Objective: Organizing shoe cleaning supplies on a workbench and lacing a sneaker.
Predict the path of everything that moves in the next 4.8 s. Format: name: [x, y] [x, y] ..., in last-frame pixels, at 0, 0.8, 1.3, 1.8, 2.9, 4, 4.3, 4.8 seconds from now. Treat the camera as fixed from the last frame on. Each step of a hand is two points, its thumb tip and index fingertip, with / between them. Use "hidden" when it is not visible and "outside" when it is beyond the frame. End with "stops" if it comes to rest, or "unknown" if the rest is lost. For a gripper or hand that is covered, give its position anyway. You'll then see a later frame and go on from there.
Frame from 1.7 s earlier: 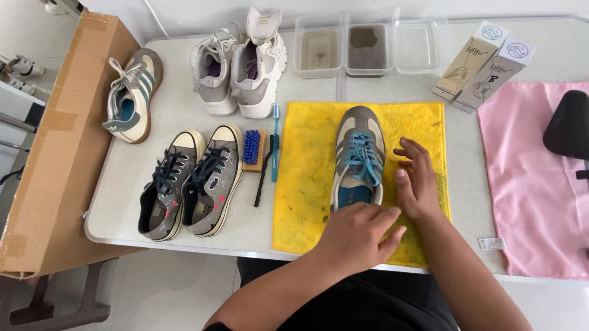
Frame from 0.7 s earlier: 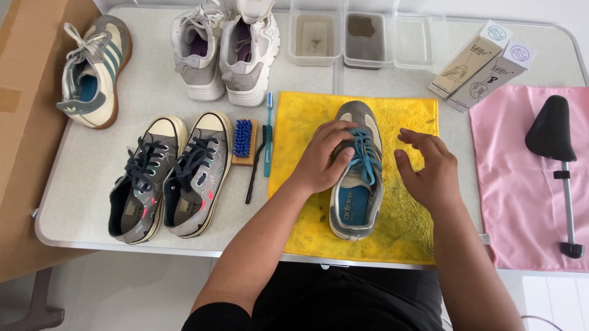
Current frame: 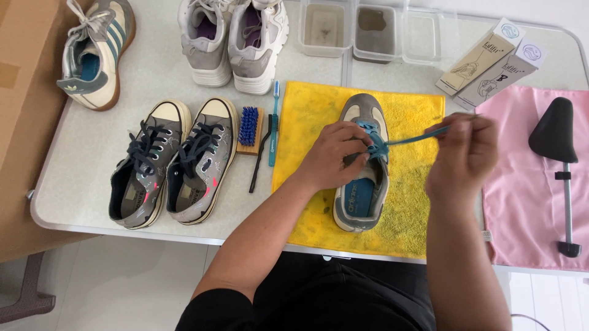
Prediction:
left hand: [368, 155]/[367, 156] [365, 144]/[365, 147] [305, 117]/[308, 102] [359, 166]/[376, 144] [348, 162]/[369, 135] [388, 159]/[376, 161] [382, 165]/[367, 172] [358, 162]/[366, 152]
right hand: [462, 121]/[458, 131] [390, 162]/[395, 144] [478, 146]/[498, 133] [376, 179]/[397, 153] [380, 172]/[388, 156] stops

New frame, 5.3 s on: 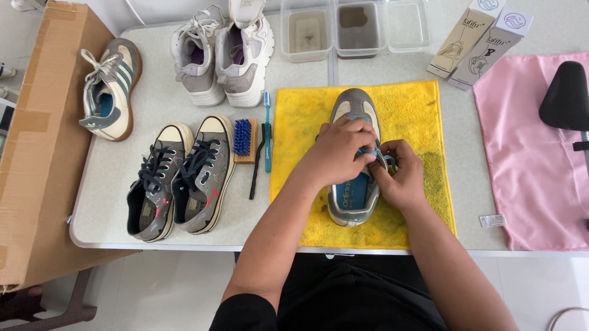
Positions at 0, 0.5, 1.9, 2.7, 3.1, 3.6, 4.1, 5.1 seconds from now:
grey and cream sneaker with blue laces: [353, 158] [353, 156] [362, 167] [361, 170] [357, 168] [357, 164] stops
blue shoelace: [364, 147] [360, 137] [370, 148] [383, 150] [378, 148] [366, 140] stops
left hand: [371, 154]/[368, 153] [353, 126]/[354, 131] [352, 166]/[364, 141] [350, 171]/[365, 142] [348, 165]/[363, 140] [349, 162]/[348, 138] [346, 157]/[336, 142] [345, 155]/[340, 140]
right hand: [373, 160]/[381, 148] [369, 164]/[377, 148] [414, 145]/[405, 120] [437, 142]/[440, 141] [437, 132]/[448, 121] [357, 161]/[357, 158] [352, 155]/[355, 160] [350, 148]/[350, 151]

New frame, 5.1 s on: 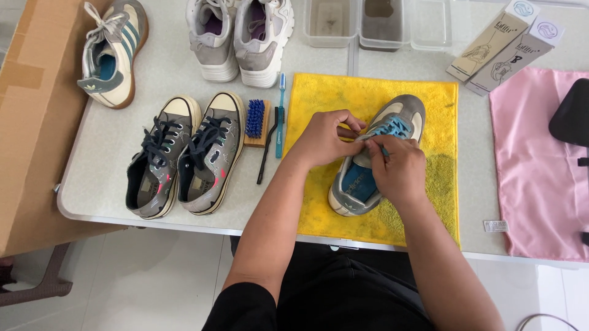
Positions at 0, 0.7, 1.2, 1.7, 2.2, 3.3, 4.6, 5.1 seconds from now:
blue shoelace: [390, 131] [392, 133] [390, 132] [391, 128] [392, 127] [376, 133] [395, 127] [395, 130]
left hand: [367, 148]/[361, 133] [365, 148]/[366, 129] [365, 137]/[368, 136] [364, 127]/[362, 132] [365, 133]/[369, 126] [337, 100]/[335, 104] [360, 123]/[359, 134] [361, 122]/[358, 135]
right hand: [371, 141]/[369, 144] [375, 148]/[374, 146] [371, 146]/[369, 144] [375, 141]/[372, 140] [382, 144]/[377, 138] [385, 139]/[382, 130] [377, 143]/[374, 135] [364, 140]/[372, 148]

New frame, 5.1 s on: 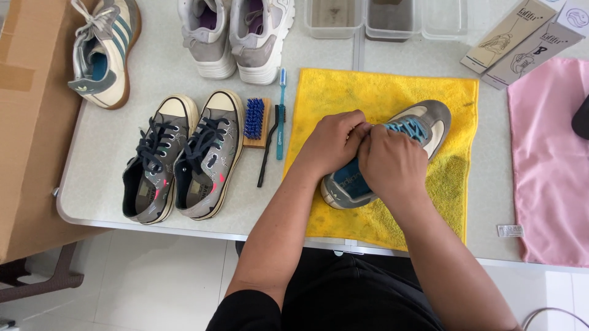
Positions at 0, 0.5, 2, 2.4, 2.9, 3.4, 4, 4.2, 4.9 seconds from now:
blue shoelace: [405, 131] [402, 130] [402, 128] [413, 146] [404, 134] [409, 135] [399, 119] stops
left hand: [367, 123]/[364, 136] [365, 119]/[355, 130] [418, 164]/[412, 156] [405, 162]/[405, 151] [406, 164]/[395, 161] [413, 163]/[403, 161] [405, 152]/[398, 154] [412, 161]/[407, 154] [416, 148]/[411, 149]
right hand: [370, 141]/[379, 149] [385, 146]/[386, 173] [408, 176]/[423, 153] [457, 154]/[447, 158] [419, 166]/[426, 154] [432, 157]/[439, 152] [410, 154]/[406, 144] [417, 149]/[419, 142] [431, 149]/[434, 144]

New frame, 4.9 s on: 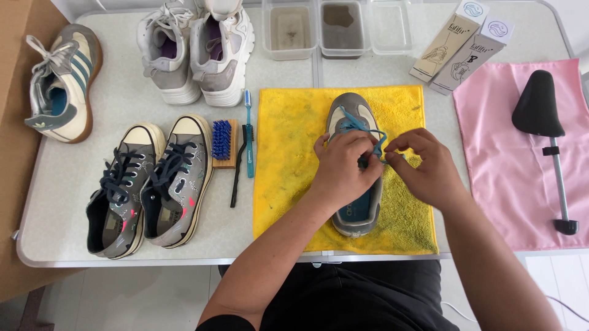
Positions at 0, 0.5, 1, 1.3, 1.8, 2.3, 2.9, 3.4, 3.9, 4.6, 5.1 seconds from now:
grey and cream sneaker with blue laces: [354, 165] [354, 164] [348, 164] [347, 164] [346, 165] [346, 164] [346, 164] [355, 159] [353, 166] [342, 165] [338, 165]
blue shoelace: [362, 130] [362, 142] [347, 139] [345, 138] [346, 148] [342, 138] [345, 136] [356, 144] [348, 142] [342, 141] [341, 142]
left hand: [376, 155]/[372, 156] [370, 161]/[367, 153] [369, 176]/[375, 170] [362, 167]/[363, 167] [322, 152]/[315, 150] [367, 167]/[366, 165] [356, 168]/[362, 171] [355, 181]/[356, 191] [290, 119]/[263, 96] [330, 163]/[334, 146] [323, 145]/[329, 147]
right hand: [390, 154]/[392, 149] [379, 182]/[400, 159] [375, 182]/[390, 162] [375, 181]/[392, 161] [377, 178]/[383, 167] [374, 179]/[380, 181] [374, 172]/[378, 166] [389, 158]/[388, 148] [385, 162]/[387, 148] [355, 173]/[360, 154] [361, 157]/[359, 153]

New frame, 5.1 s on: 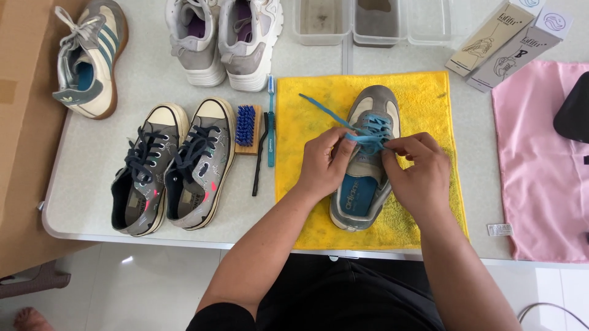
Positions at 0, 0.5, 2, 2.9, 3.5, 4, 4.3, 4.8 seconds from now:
grey and cream sneaker with blue laces: [365, 158] [366, 160] [358, 155] [378, 163] [376, 164] stops
blue shoelace: [368, 134] [381, 132] [358, 121] [383, 127] [383, 140] [369, 129] [369, 131] [373, 136]
left hand: [351, 136]/[357, 138] [358, 154]/[349, 109] [368, 147]/[380, 139] [385, 146]/[394, 153] [357, 128]/[379, 115] [376, 155]/[385, 149] [373, 161]/[383, 156] [367, 160]/[374, 160]
right hand: [388, 151]/[387, 147] [476, 132]/[468, 130] [382, 178]/[391, 147] [401, 183]/[417, 156] [396, 180]/[417, 153] [389, 168]/[414, 149] [395, 165]/[404, 151] [402, 161]/[403, 152]

